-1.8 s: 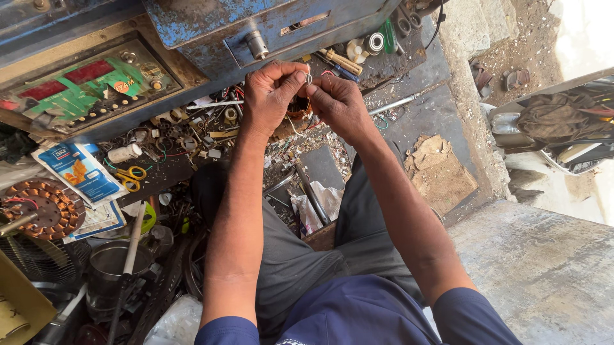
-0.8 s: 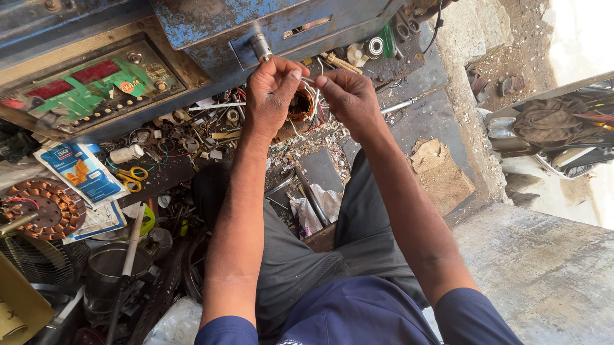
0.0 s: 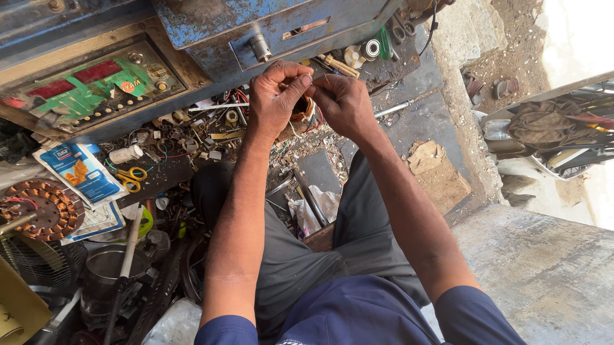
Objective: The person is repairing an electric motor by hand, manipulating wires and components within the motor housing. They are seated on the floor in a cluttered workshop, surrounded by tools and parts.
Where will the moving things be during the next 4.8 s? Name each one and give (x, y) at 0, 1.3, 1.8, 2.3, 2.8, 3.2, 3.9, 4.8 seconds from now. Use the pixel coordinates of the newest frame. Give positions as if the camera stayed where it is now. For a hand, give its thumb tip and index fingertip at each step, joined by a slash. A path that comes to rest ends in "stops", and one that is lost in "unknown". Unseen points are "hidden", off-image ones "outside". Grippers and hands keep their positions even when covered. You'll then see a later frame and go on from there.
white binding string: (312, 83) (183, 67) (183, 103) (220, 140) (234, 171) (199, 155) stops
left hand: (309, 78)/(310, 72) outside unknown
right hand: (308, 89)/(312, 90) (370, 77)/(370, 78) (383, 73)/(384, 74) (470, 56)/(456, 59) (427, 22)/(399, 31) (311, 84)/(302, 70) (307, 103)/(299, 88) (309, 96)/(308, 80)

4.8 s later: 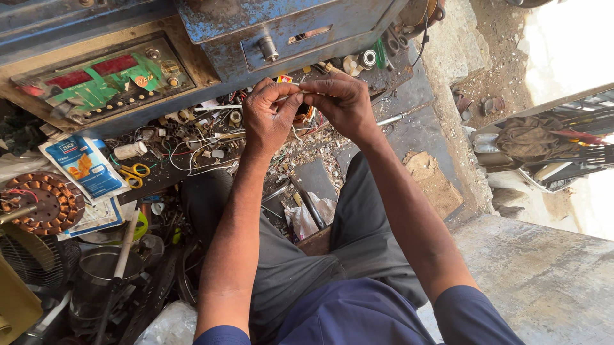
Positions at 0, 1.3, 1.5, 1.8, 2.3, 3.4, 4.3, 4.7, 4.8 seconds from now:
white binding string: (195, 155) (196, 156) (197, 156) (197, 155) (199, 154) (203, 151) (204, 147) stops
left hand: (302, 95)/(298, 91) (305, 99)/(304, 94) (305, 99)/(304, 94) (301, 95)/(298, 92) (291, 88)/(288, 90) (308, 122)/(310, 112) (298, 116)/(300, 100) (297, 116)/(295, 108) (297, 118)/(300, 110)
right hand: (305, 99)/(304, 84) (306, 103)/(321, 103) (306, 104)/(321, 102) (305, 101)/(313, 97) (311, 93)/(316, 89) (332, 73)/(313, 61) (308, 116)/(312, 117) stops

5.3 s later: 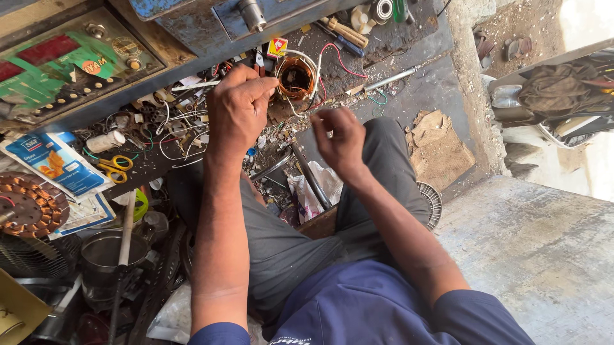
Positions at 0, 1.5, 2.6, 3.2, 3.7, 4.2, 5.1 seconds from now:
copper-wound motor stator: (296, 78) (296, 78) (296, 78) (295, 79) (300, 96) (298, 88) (304, 86)
left hand: (273, 86)/(274, 80) (287, 99)/(288, 95) (283, 77)/(275, 79) (269, 72)/(264, 72) (270, 88)/(266, 88) (295, 110)/(296, 104) (299, 107)/(292, 105)
right hand: (311, 115)/(319, 114) (301, 106)/(299, 92) (323, 90)/(328, 91) (307, 81)/(311, 75) (312, 98)/(315, 84) (308, 93)/(312, 82) (313, 117)/(318, 120)

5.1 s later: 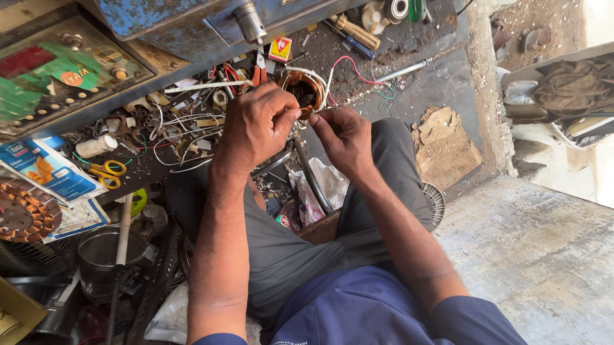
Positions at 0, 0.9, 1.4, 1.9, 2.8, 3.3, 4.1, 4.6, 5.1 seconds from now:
copper-wound motor stator: (303, 92) (303, 92) (303, 92) (303, 92) (304, 84) (302, 101) (314, 124) (328, 94) (326, 85)
round ribbed plastic housing: (433, 203) (433, 203) (429, 200) (427, 199) (423, 181) (477, 149) (330, 88) (321, 78) (317, 84)
white binding string: (180, 136) (177, 139) (169, 141) (243, 146) (196, 122) (175, 119) (186, 130) (192, 137) (165, 152)
left hand: (297, 111)/(291, 109) (276, 85)/(273, 87) (239, 69)/(236, 69) (229, 90)/(243, 78) (282, 81)/(272, 67) (276, 90)/(267, 75) (283, 97)/(277, 75) (309, 78)/(295, 75) (231, 69)/(236, 70)
right hand: (313, 118)/(319, 122) (317, 131)/(319, 138) (403, 125)/(398, 127) (425, 202)/(427, 200) (401, 180)/(402, 178) (503, 159)/(503, 161) (395, 108)/(386, 103) (388, 100)/(375, 96) (385, 99)/(378, 97)

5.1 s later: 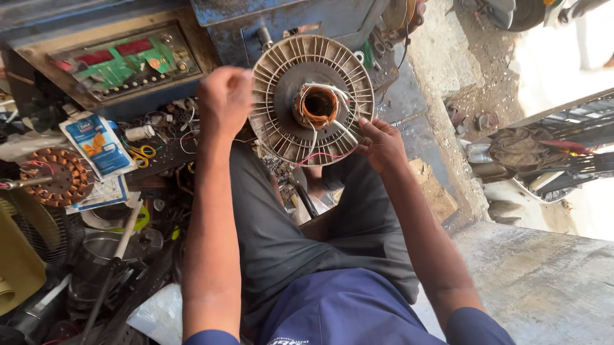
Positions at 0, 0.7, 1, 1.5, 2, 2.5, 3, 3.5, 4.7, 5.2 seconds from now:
copper-wound motor stator: (318, 104) (301, 107) (286, 134) (261, 160) (261, 164) (259, 172) (243, 156) stops
round ribbed plastic housing: (311, 100) (294, 104) (277, 127) (255, 150) (250, 151) (245, 158) (239, 144) stops
white binding string: (188, 134) (185, 134) (183, 135) (176, 192) (168, 268) (189, 268) (192, 256) (195, 245) (197, 238) (194, 235)
left hand: (249, 77)/(252, 81) (240, 113)/(237, 117) (224, 149)/(222, 149) (207, 188)/(201, 192) (142, 268)/(137, 252) (244, 196)/(240, 193) (230, 193)/(222, 188) (264, 201)/(260, 194) (263, 183)/(257, 179) (253, 198)/(247, 189)
right hand: (364, 119)/(359, 120) (350, 122)/(346, 126) (336, 139)/(332, 142) (315, 149)/(315, 152) (312, 147)/(311, 149) (304, 153)/(306, 157) (283, 176)/(288, 168) (265, 213)/(260, 193) (320, 158)/(320, 153) (287, 167)/(286, 164)

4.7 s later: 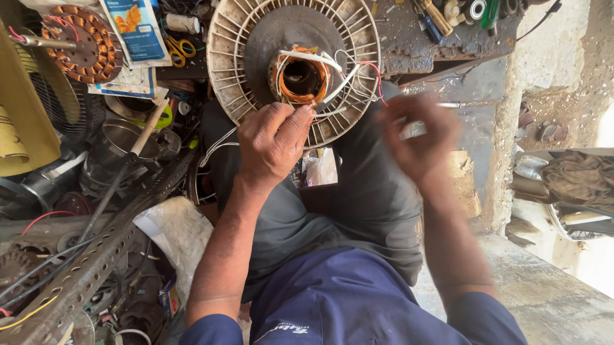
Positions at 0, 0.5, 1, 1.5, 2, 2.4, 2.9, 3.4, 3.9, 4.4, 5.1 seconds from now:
left hand: (312, 115)/(309, 108) (296, 128)/(294, 114) (298, 127)/(301, 95) (279, 115)/(285, 102) (275, 67)/(275, 59) (284, 69)/(281, 63) (276, 65)/(276, 65) (283, 59)/(282, 67) (282, 67)/(280, 76) (283, 69)/(283, 75) (285, 76)/(281, 80)
right hand: (386, 114)/(390, 108) (342, 108)/(341, 105) (303, 164)/(305, 158) (320, 134)/(319, 138) (302, 165)/(305, 169) (301, 162)/(303, 163) (315, 134)/(324, 99) (316, 134)/(324, 105) stops

